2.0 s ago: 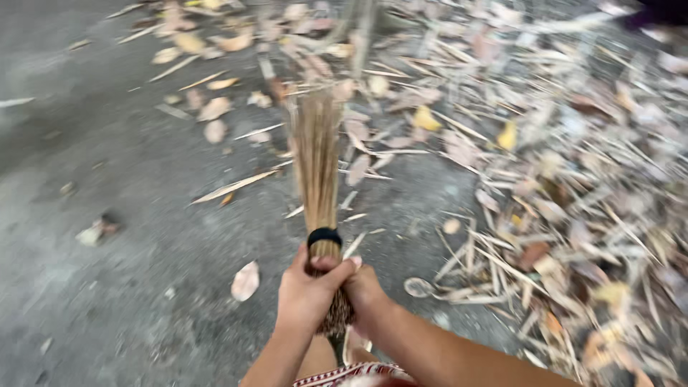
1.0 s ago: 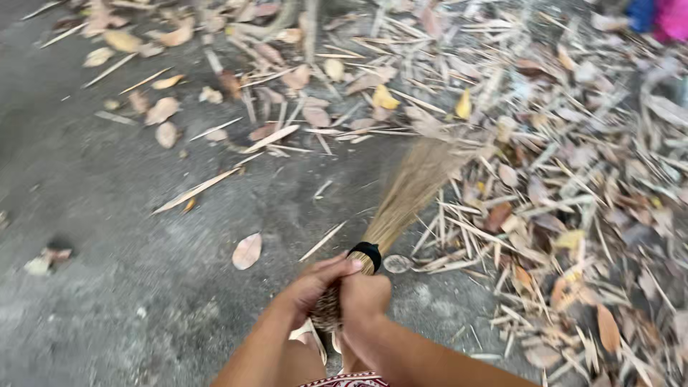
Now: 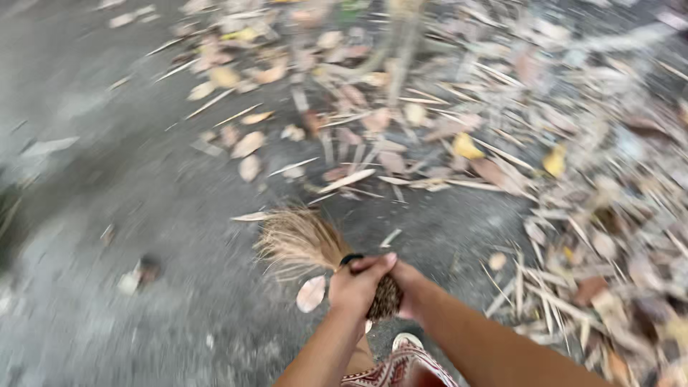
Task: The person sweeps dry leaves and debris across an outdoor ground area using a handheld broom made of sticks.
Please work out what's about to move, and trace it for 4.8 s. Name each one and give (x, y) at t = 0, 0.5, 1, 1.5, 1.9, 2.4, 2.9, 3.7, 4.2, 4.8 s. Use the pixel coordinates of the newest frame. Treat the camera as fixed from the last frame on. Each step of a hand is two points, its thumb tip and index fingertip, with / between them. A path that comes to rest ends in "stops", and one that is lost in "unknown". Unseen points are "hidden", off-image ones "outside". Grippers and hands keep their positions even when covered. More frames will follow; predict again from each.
stick broom with black band: (328, 253) (511, 152) (227, 184) (299, 153) (411, 89) (200, 135) (270, 33) (105, 26) (199, 24) outside
left hand: (390, 258)/(377, 270) (480, 162)/(485, 174) (261, 208)/(241, 221) (335, 149)/(331, 163) (398, 103)/(404, 113) (189, 157)/(200, 176) (296, 33)/(304, 40) (130, 39)/(126, 68) outside/(227, 26) outside
right hand: (371, 259)/(360, 267) (475, 166)/(470, 178) (242, 212)/(240, 220) (329, 162)/(322, 171) (411, 114)/(407, 126) (179, 155)/(180, 167) outside/(287, 20) (118, 30)/(120, 47) (241, 24)/(233, 34) outside

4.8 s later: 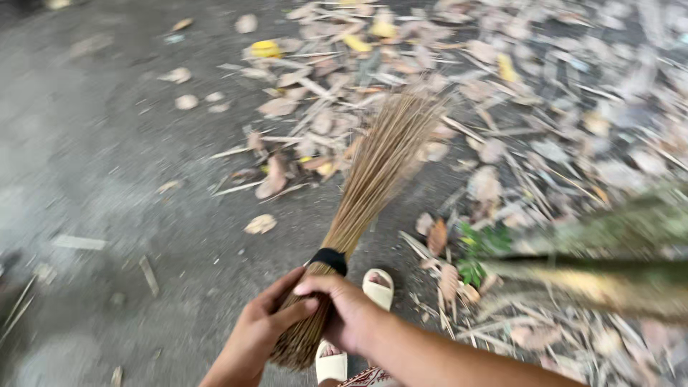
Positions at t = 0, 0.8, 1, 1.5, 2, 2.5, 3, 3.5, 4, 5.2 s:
stick broom with black band: (349, 224) (394, 190) (449, 166) (173, 213) (318, 116) (258, 73) (158, 71) outside outside outside
left hand: (311, 295)/(304, 271) (414, 216)/(408, 223) (418, 201)/(419, 197) (220, 231)/(213, 234) (330, 132)/(330, 137) (224, 121)/(234, 108) (185, 57)/(184, 81) (351, 1)/(363, 8) outside/(159, 14) outside
right hand: (304, 286)/(303, 282) (385, 210)/(377, 222) (403, 188)/(394, 197) (191, 245)/(195, 256) (324, 133)/(320, 141) (223, 103)/(225, 108) (175, 82)/(177, 97) (365, 21)/(361, 31) (149, 4)/(151, 24) outside

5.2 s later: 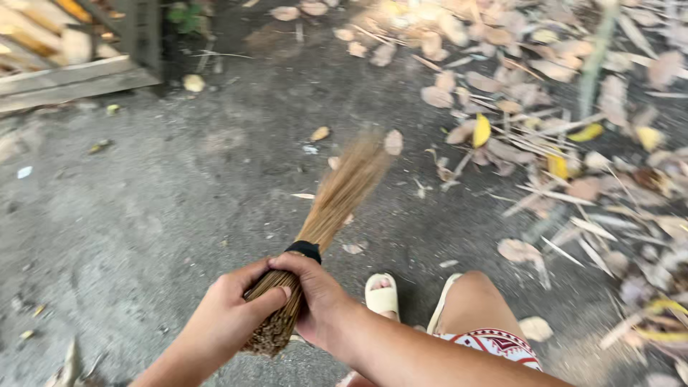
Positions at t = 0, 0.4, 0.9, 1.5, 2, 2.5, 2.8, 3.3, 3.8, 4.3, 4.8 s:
stick broom with black band: (317, 231) (359, 170) (639, 128) (390, 12) (576, 46) outside outside outside outside outside outside
left hand: (286, 291)/(290, 278) (407, 181)/(386, 198) (612, 141)/(602, 143) (428, 36)/(417, 59) (544, 54)/(534, 71) outside outside outside outside outside outside
right hand: (280, 260)/(270, 268) (381, 182)/(372, 195) (586, 146)/(575, 150) (392, 46)/(386, 55) (541, 69)/(529, 78) outside outside outside outside outside outside

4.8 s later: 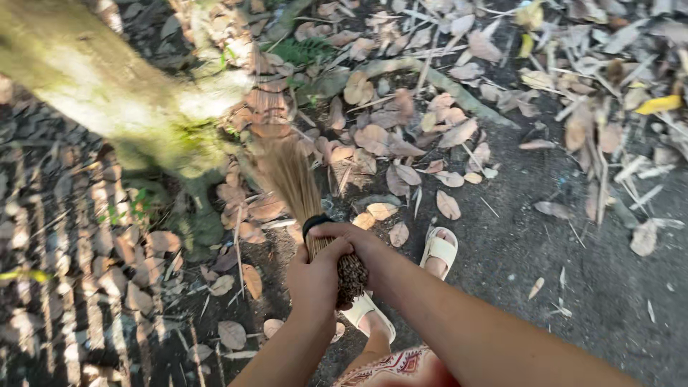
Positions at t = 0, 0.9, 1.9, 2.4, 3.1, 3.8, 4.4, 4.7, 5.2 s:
stick broom with black band: (307, 210) (399, 138) (506, 95) (543, 118) (552, 154) (627, 116) (660, 74) outside (595, 67)
left hand: (342, 242)/(332, 242) (436, 150)/(427, 169) (517, 148)/(497, 144) (543, 164)/(530, 168) (601, 179)/(569, 197) (653, 170)/(627, 168) outside (684, 240)/(678, 277) (588, 77)/(583, 97)
right hand: (319, 232)/(315, 245) (415, 149)/(410, 162) (496, 134)/(489, 147) (534, 147)/(520, 163) (582, 163)/(568, 173) (623, 152)/(609, 171) (656, 104)/(638, 123) outside/(665, 256) (573, 84)/(560, 105)

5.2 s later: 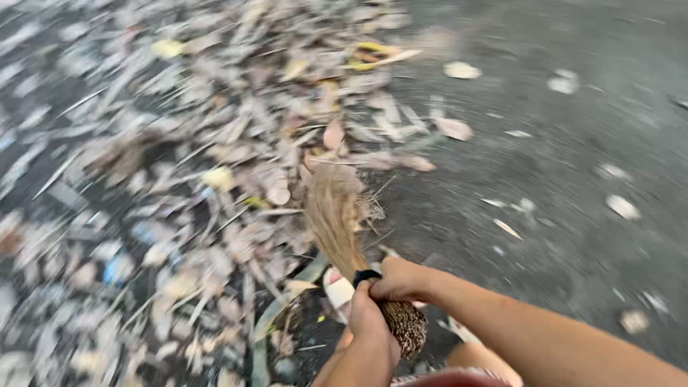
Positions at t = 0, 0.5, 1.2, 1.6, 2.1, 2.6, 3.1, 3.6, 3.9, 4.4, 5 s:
stick broom with black band: (353, 258) (166, 227) (252, 196) (243, 194) (233, 223) (232, 210) (245, 199) (265, 275) outside outside outside
left hand: (370, 278)/(389, 280) (136, 217)/(186, 211) (224, 199)/(227, 213) (203, 163)/(236, 176) (203, 221)/(185, 254) (198, 214)/(198, 229) (196, 212)/(227, 206) (214, 280)/(228, 266) outside outside outside
right hand: (375, 291)/(388, 293) (224, 304)/(248, 276) (268, 167)/(268, 173) (257, 167)/(256, 175) (252, 206)/(254, 210) (215, 222)/(222, 220) (240, 186)/(244, 201) (245, 284)/(280, 284) outside outside outside

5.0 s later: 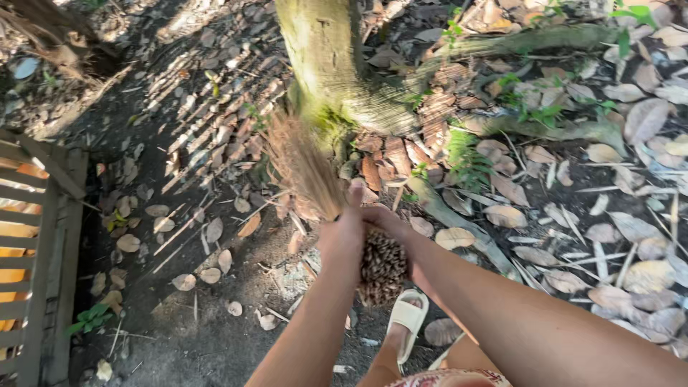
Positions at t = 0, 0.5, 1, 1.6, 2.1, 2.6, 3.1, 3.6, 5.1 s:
stick broom with black band: (333, 210) (648, 327) (513, 283) outside (602, 352) outside (599, 236) outside outside
left hand: (352, 186)/(343, 223) (661, 370)/(640, 380) (493, 308)/(485, 312) outside (615, 378)/(597, 379) outside (646, 270)/(619, 270) outside/(663, 222) outside
right hand: (358, 225)/(350, 241) (654, 356)/(622, 342) (497, 287)/(483, 291) outside (604, 366)/(582, 352) outside/(670, 371) (602, 268)/(584, 258) (676, 233)/(651, 226) outside

